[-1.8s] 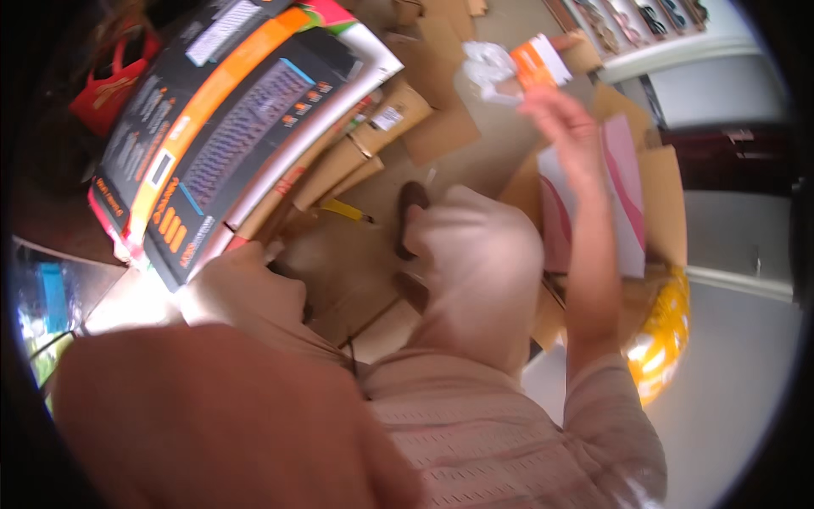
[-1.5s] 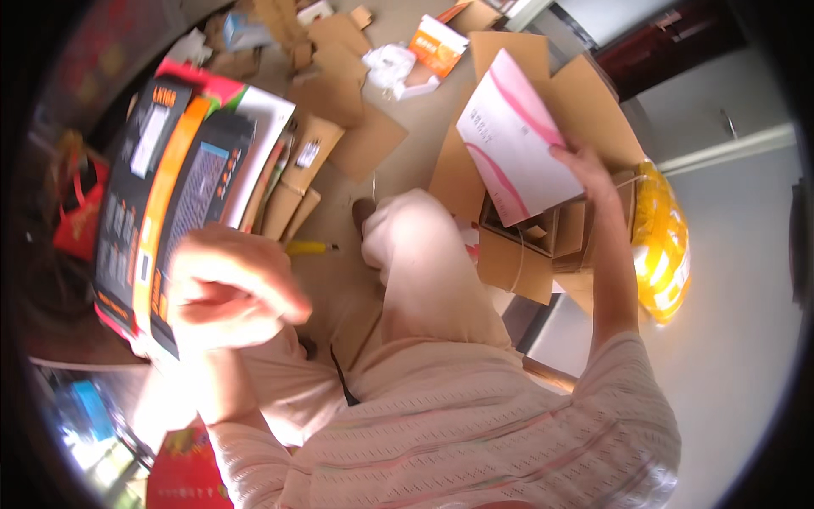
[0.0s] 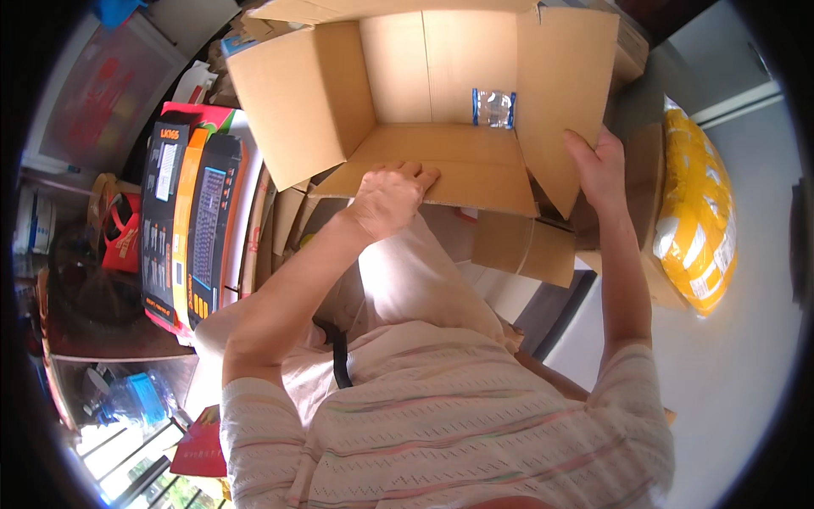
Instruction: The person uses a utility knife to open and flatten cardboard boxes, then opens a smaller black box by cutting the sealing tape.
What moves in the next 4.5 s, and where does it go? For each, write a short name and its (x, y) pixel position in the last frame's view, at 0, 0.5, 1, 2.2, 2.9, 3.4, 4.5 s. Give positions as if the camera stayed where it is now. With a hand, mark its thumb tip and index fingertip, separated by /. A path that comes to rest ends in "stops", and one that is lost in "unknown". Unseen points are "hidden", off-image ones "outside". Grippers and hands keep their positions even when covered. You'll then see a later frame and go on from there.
pink and white cardboard box: (430, 108) (241, 208) (254, 203) (408, 44) (285, 75) (177, 203) (145, 281)
clear plastic piece with blue edges: (493, 108) (350, 129) (362, 119) (294, 105) hidden hidden hidden
left hand: (417, 203)/(432, 176) (344, 146)/(328, 121) (361, 141)/(353, 121) (330, 144)/(313, 125) (353, 124)/(363, 75) (140, 124)/(129, 114) (113, 280)/(107, 315)
right hand: (567, 133)/(562, 119) (402, 149)/(392, 131) (408, 154)/(392, 125) (530, 58)/(532, 55) (490, 8)/(475, 13) outside (95, 183)/(86, 159)

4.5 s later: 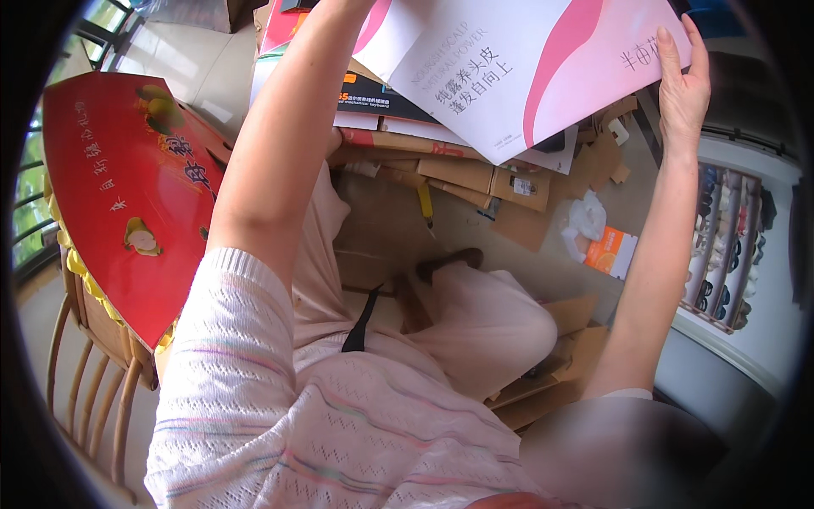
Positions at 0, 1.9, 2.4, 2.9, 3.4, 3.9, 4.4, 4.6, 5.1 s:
pink and white cardboard box: (509, 64) outside outside (501, 37) (482, 52) (481, 40) (490, 4) (478, 0) (482, 12)
yellow utility knife: (426, 204) (434, 226) (571, 242) (617, 253) (659, 204) (650, 134) (637, 153) (617, 147) (614, 82)
right hand: (659, 32)/(677, 21) (451, 221)/(447, 221) (570, 241)/(572, 239) (624, 266)/(627, 245) (647, 235)/(651, 204) (666, 139)/(649, 139) (640, 147)/(639, 128) (611, 137)/(610, 124) (627, 104)/(615, 65)

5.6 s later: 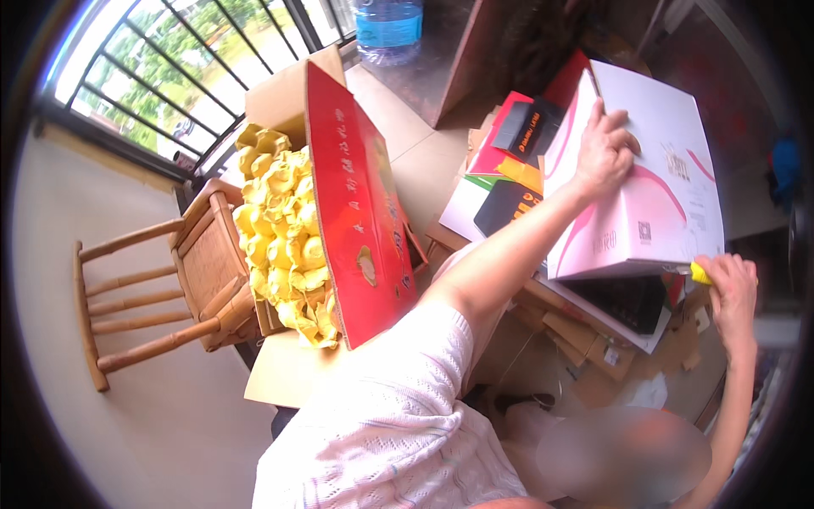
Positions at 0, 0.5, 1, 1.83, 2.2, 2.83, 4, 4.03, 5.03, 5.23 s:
pink and white cardboard box: (636, 178) (625, 167) (628, 174) (632, 210) (639, 210) (643, 210) (646, 228) (645, 228) (646, 236) (645, 238)
yellow utility knife: (701, 272) (705, 262) (699, 267) (702, 254) (699, 247) (696, 258) (646, 296) (645, 296) (598, 288) (591, 287)
left hand: (618, 151)/(631, 152) (617, 149)/(629, 152) (621, 149)/(631, 151) (606, 147)/(610, 150) (650, 232)/(654, 214) (640, 253)/(653, 224) (651, 251)/(659, 233) (650, 251)/(659, 232) (645, 251)/(658, 236) (643, 252)/(657, 238)
right hand: (713, 282)/(704, 259) (721, 269)/(711, 251) (716, 277)/(705, 255) (713, 259)/(701, 241) (708, 257)/(698, 238) (702, 270)/(694, 249) (636, 297)/(650, 288) (635, 296)/(649, 287) (590, 289)/(602, 284) (582, 289)/(593, 284)

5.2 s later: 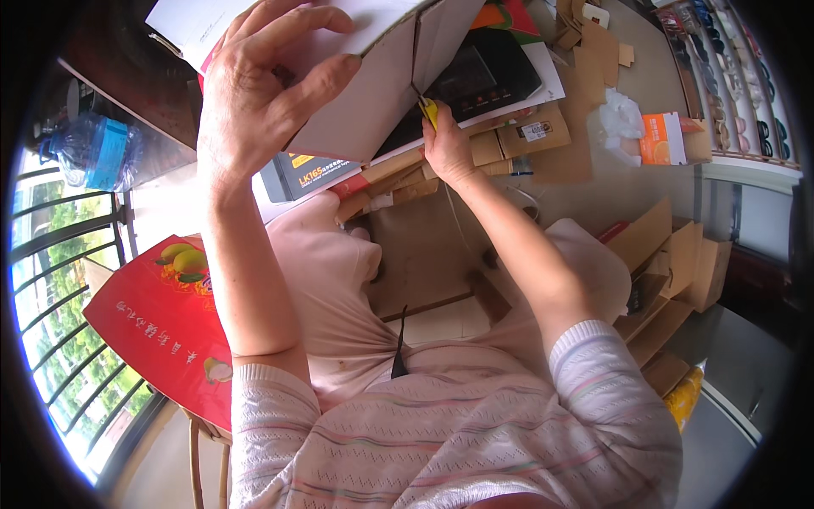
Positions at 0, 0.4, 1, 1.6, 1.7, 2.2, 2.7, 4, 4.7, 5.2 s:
pink and white cardboard box: (331, 53) (336, 51) (321, 50) (396, 8) (404, 6) (380, 22) (395, 50) (416, 71) (405, 71) (435, 86)
yellow utility knife: (431, 112) (428, 112) (423, 99) (563, 26) outside outside (578, 45) (608, 196) (585, 178) (573, 176)
left hand: (354, 66)/(352, 27) (354, 63)/(353, 27) (196, 60)/(208, 47) outside outside (438, 150)/(402, 66) (452, 149)/(422, 87) (379, 42)/(380, 23) (359, 38)/(359, 21) (383, 107)/(391, 80)
right hand: (423, 125)/(431, 108) (420, 125)/(428, 112) (417, 111)/(422, 96) outside/(505, 7) outside outside/(489, 0) (515, 32)/(540, 32) (612, 156)/(589, 147) (591, 133)/(572, 131) (579, 128)/(567, 136)

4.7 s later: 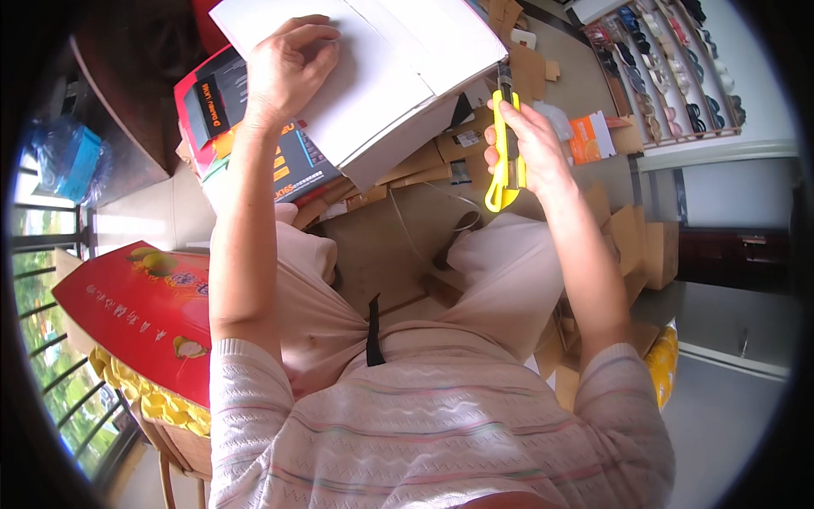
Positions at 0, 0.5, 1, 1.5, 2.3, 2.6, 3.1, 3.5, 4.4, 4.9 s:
pink and white cardboard box: (366, 70) (387, 78) (391, 80) (360, 68) (341, 77) (312, 82) (331, 71) (316, 91) (389, 231) (329, 236)
yellow utility knife: (505, 140) (496, 142) (418, 214) (498, 63) (431, 67) (402, 67) outside outside (734, 60) (591, 103)
left hand: (337, 45)/(337, 34) (351, 93)/(357, 74) (354, 87)/(365, 69) (354, 89)/(342, 64) (308, 54)/(320, 55) (233, 137)/(255, 127) (238, 129)/(246, 125) (205, 167)/(204, 78) (258, 191)/(236, 109) (469, 311)/(501, 231)
right hand: (503, 104)/(490, 108) (495, 103)/(487, 113) (407, 181)/(407, 187) (464, 75)/(488, 50) (389, 67)/(424, 49) (366, 80)/(414, 36) outside outside (685, 140)/(654, 21) (551, 105)/(538, 58)

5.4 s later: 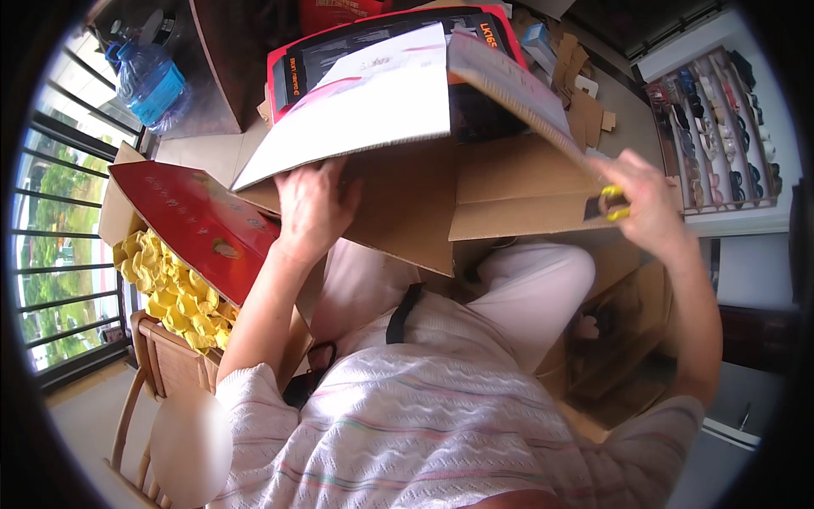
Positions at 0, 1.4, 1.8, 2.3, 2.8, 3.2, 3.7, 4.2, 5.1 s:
pink and white cardboard box: (426, 146) (456, 135) (472, 140) (488, 63) (447, 94) (439, 113) (436, 117) (435, 120) (443, 129)
yellow utility knife: (612, 204) (593, 214) (648, 207) (642, 164) (527, 147) (473, 110) (459, 113) (454, 116) (456, 135)
left hand: (355, 191)/(347, 154) (428, 180)/(404, 134) (325, 140)/(317, 149) (335, 76)/(332, 77) (385, 134)/(360, 108) (418, 167)/(412, 122) (415, 169)/(413, 123) (415, 169)/(415, 124) (414, 160)/(417, 120)
right hand: (606, 205)/(586, 166) (601, 199)/(592, 192) (655, 188)/(650, 174) (644, 169)/(638, 149) (505, 136)/(515, 140) (456, 100)/(463, 101) (449, 102)/(451, 100) (444, 102)/(447, 97) (449, 125)/(453, 118)

